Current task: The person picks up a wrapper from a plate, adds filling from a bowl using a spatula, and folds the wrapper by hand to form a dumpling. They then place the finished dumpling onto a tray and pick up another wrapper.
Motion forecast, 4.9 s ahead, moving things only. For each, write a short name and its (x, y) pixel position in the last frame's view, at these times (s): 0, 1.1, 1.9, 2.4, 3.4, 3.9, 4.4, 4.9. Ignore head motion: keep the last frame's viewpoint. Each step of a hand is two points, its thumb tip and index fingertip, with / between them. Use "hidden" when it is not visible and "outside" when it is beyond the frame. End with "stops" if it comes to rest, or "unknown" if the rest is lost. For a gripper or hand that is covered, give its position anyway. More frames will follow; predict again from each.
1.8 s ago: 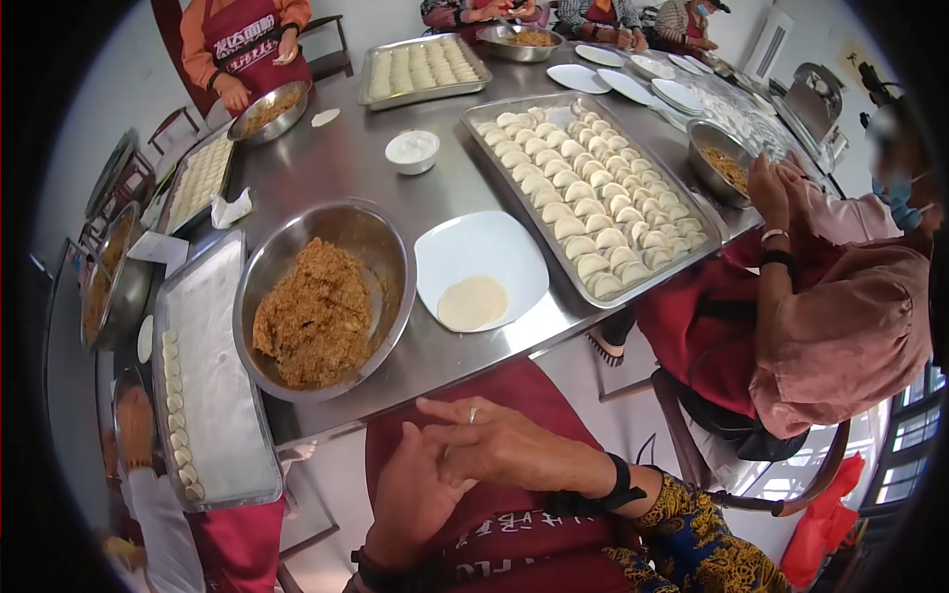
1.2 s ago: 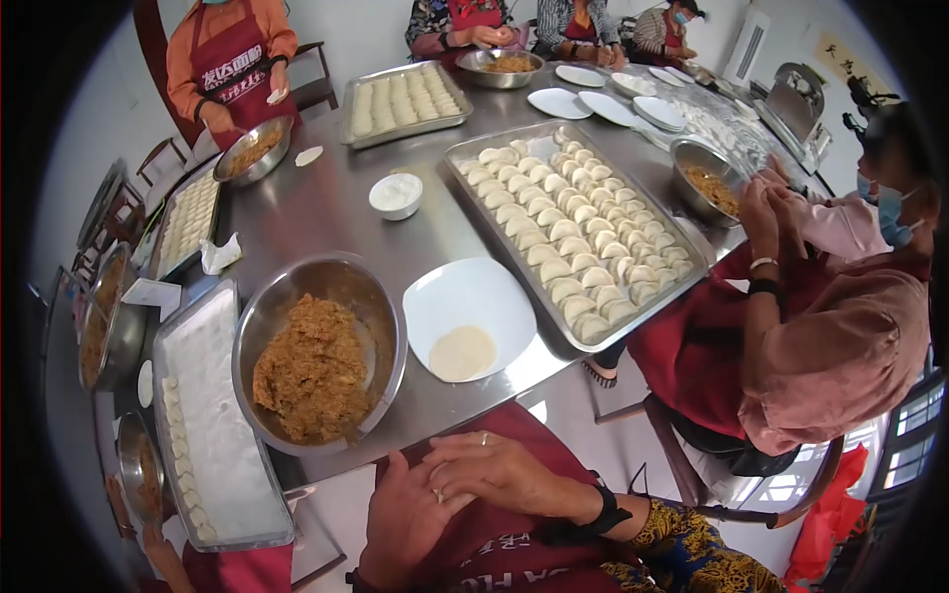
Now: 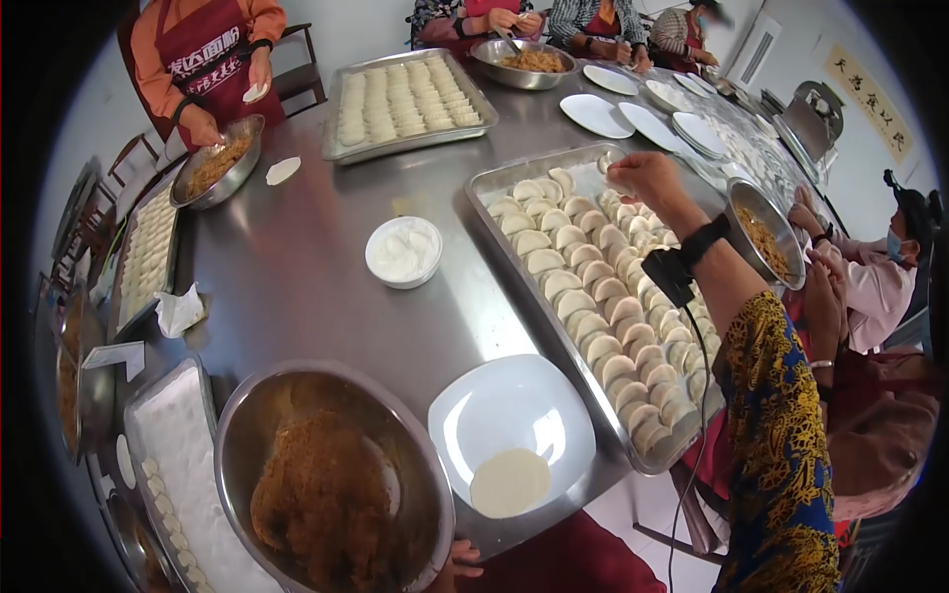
round dough wrapper / dumpling: (509, 483) (509, 483) (495, 487) (496, 481) (453, 586) outside outside outside
flat metal filling spatula: outside outside outside outside outside outside (385, 582) (390, 550)
left hand: (436, 553)/(459, 546) (438, 551)/(458, 541) (450, 584)/(465, 565) outside/(484, 578) outside/(445, 587) outside outside outside
right hand: (608, 172)/(608, 174) (591, 162)/(591, 164) (498, 530)/(496, 493) (497, 510)/(498, 503) outside outside outside/(406, 582) (400, 560)/(391, 549)

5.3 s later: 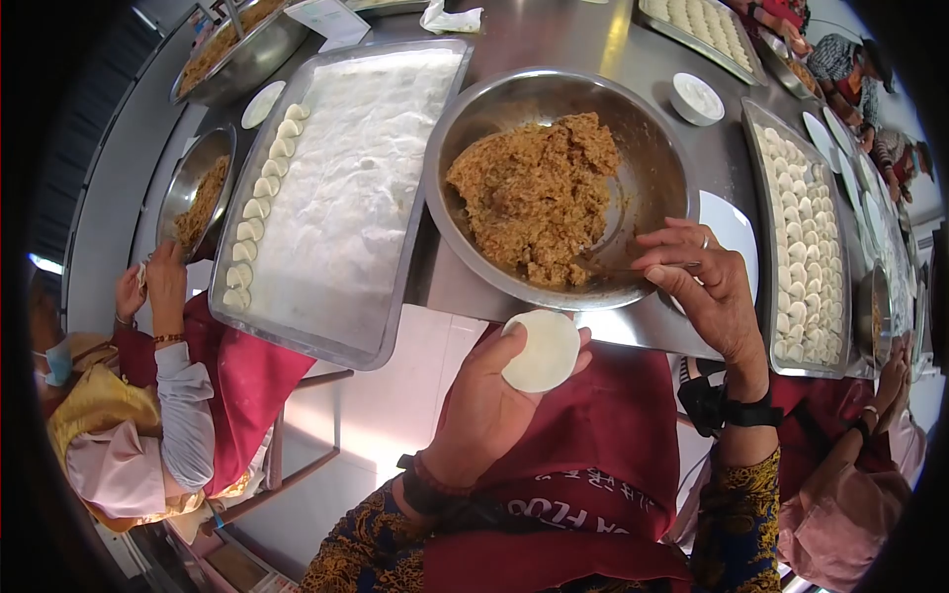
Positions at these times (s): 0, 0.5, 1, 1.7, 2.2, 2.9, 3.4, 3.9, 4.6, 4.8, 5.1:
round dough wrapper / dumpling: (540, 350) (526, 341) (516, 355) (513, 359) (511, 362) (514, 339) (510, 329) (509, 335) (511, 343) (524, 350) (527, 356)
flat metal filling spatula: (620, 270) (629, 273) (600, 338) (574, 393) (573, 367) (608, 278) (592, 286) (581, 320) (614, 282) (568, 259) (585, 250)
left hand: (521, 329)/(550, 312) (488, 305)/(537, 295) (466, 318)/(526, 305) unknown
right hand: (649, 274)/(644, 265) (677, 262)/(653, 262) (648, 371)/(636, 346) (589, 473)/(597, 454) (590, 449)/(598, 420) (656, 303)/(646, 285) (632, 297)/(624, 282) (616, 368)/(613, 343) (619, 319)/(621, 297) (578, 279)/(576, 260) (575, 294)/(586, 252)

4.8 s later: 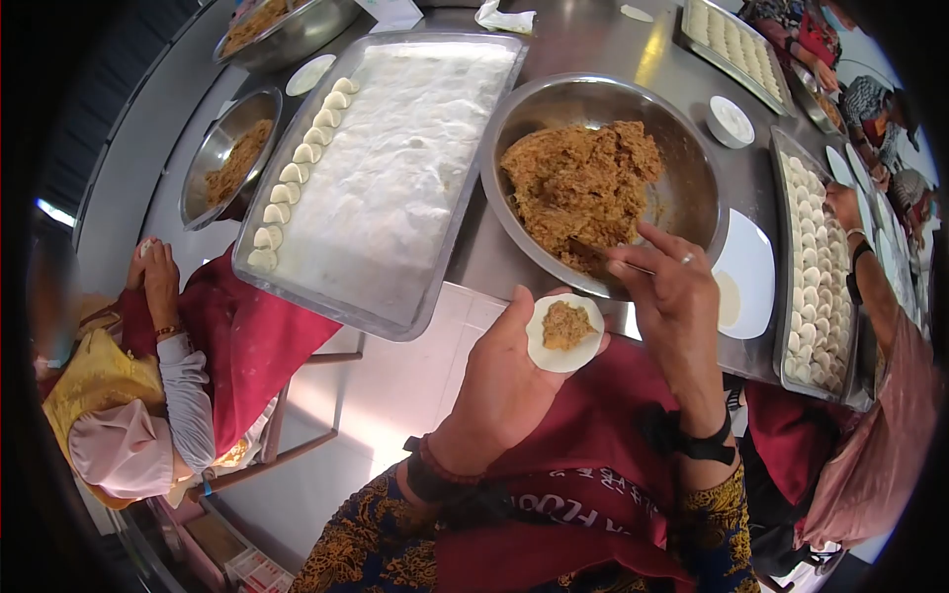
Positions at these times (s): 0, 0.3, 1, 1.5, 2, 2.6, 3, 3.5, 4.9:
round dough wrapper / dumpling: (565, 332) (567, 338) (609, 372) (631, 378) (626, 392) (636, 376) (638, 381) (637, 388) (636, 416)
flat metal filling spatula: (603, 256) (626, 251) stops
left hand: (517, 291)/(571, 289) (518, 297)/(575, 292) (560, 324)/(624, 330) (628, 372)/(648, 350) (652, 404)/(653, 362) (624, 390)/(642, 350) (626, 394)/(645, 351) (631, 395)/(646, 350) (636, 426)/(662, 380)
right hand: (623, 269)/(624, 250) (619, 283)/(634, 243) (613, 416)/(623, 395) (640, 399)/(647, 388) (646, 384)/(647, 368) (653, 393)/(649, 352) (657, 386)/(653, 361) (654, 394)/(660, 374) (641, 415)/(645, 401)

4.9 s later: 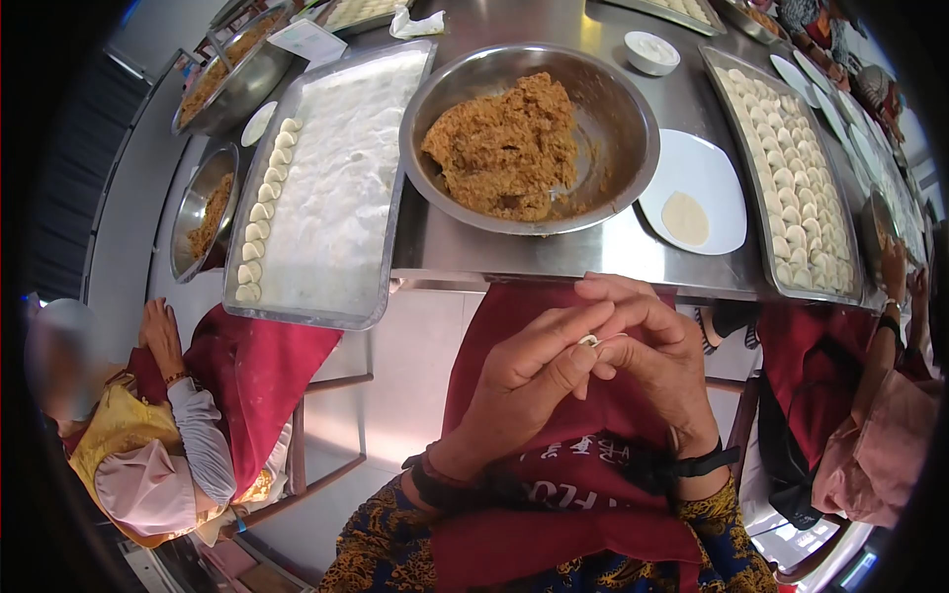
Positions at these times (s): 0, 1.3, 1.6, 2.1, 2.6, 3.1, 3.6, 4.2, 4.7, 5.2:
round dough wrapper / dumpling: (589, 344) (563, 381) (568, 353) (557, 364) (552, 341) (557, 350) (564, 362) (549, 362) (561, 346) (561, 351)
left hand: (587, 353)/(605, 298) (547, 339)/(593, 333) (509, 304)/(590, 321) (530, 308)/(589, 327) (510, 295)/(590, 314) (535, 311)/(586, 318) (552, 326)/(588, 324) (525, 306)/(591, 318) (530, 307)/(585, 310) (542, 307)/(592, 316)
right hand: (598, 343)/(596, 327) (586, 374)/(580, 359) (585, 356)/(589, 342) (572, 369)/(564, 345) (572, 354)/(573, 338) (572, 357)/(575, 339) (569, 362)/(572, 345) (567, 367)/(560, 347) (568, 360)/(575, 340) (571, 361)/(568, 340)

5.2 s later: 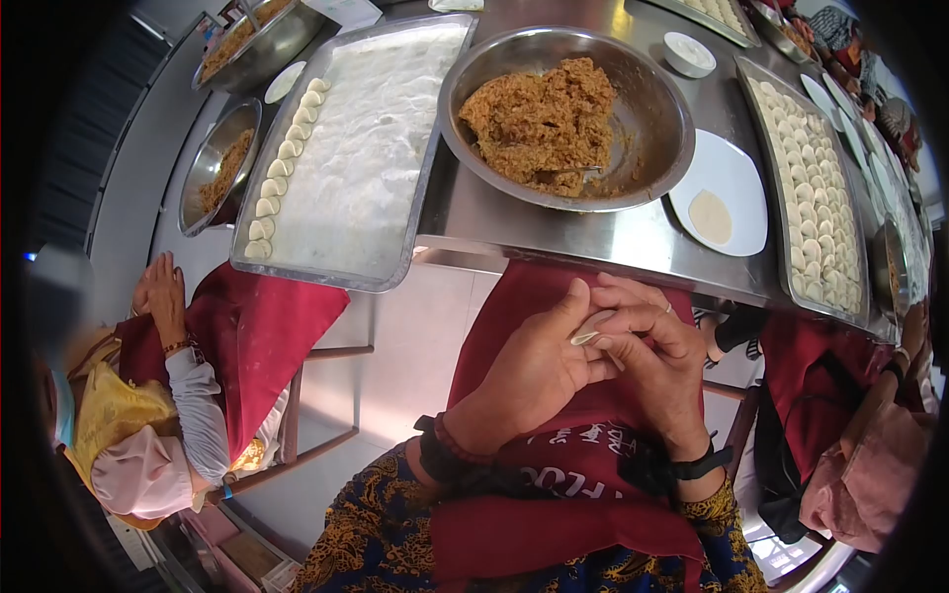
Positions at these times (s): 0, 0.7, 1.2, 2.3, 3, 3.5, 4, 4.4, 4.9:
round dough wrapper / dumpling: (592, 329) (612, 328) (617, 337) (610, 336) (608, 336) (603, 336) (611, 337) (617, 346) (657, 328)
left hand: (578, 282)/(625, 297) (569, 287)/(623, 301) (592, 308)/(624, 317) (558, 279)/(622, 296) (555, 279)/(624, 296) (566, 285)/(624, 300) (576, 296)/(619, 298) (588, 304)/(612, 300) (644, 280)/(670, 293)
right hand: (599, 341)/(599, 318) (613, 326)/(613, 316) (604, 340)/(608, 308) (603, 338)/(597, 321) (605, 342)/(599, 317) (607, 338)/(604, 318) (615, 336)/(612, 315) (643, 322)/(630, 329) (687, 327)/(668, 297)

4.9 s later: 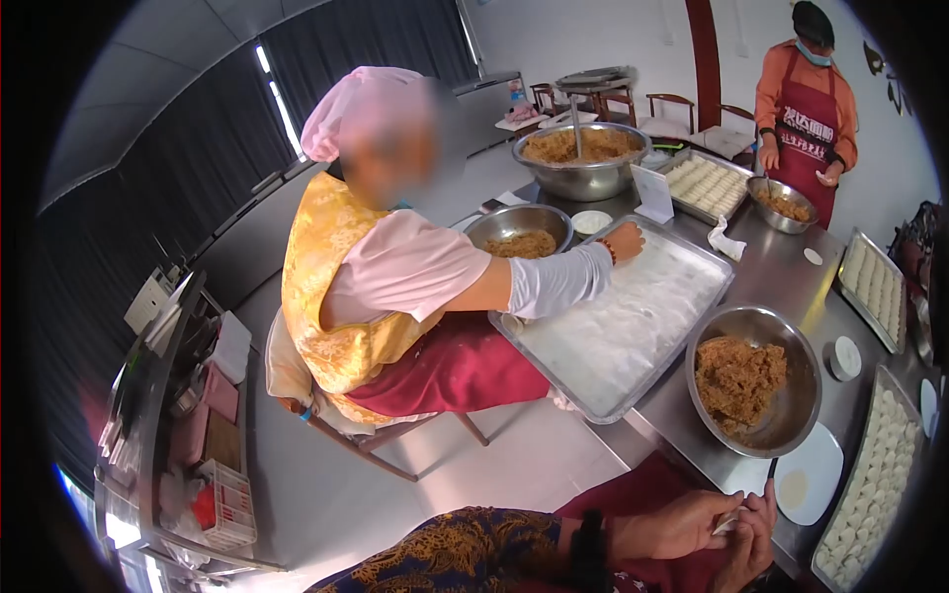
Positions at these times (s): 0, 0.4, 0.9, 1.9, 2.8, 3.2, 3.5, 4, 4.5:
round dough wrapper / dumpling: (727, 522) (717, 541) (715, 537) hidden hidden (734, 523) stops
left hand: (736, 493)/(744, 506) (731, 508)/(741, 524) (732, 495)/(743, 522) (725, 497)/(732, 531) (724, 533)/(737, 528) (728, 477)/(751, 503) (729, 486)/(751, 505) stops
right hand: (742, 527)/(743, 507) (733, 544)/(727, 534) (721, 536)/(721, 525) (701, 546)/(697, 540) (696, 548)/(696, 545) (720, 533)/(747, 506) (724, 530)/(730, 521) (721, 538)/(749, 509) (726, 538)/(753, 508)

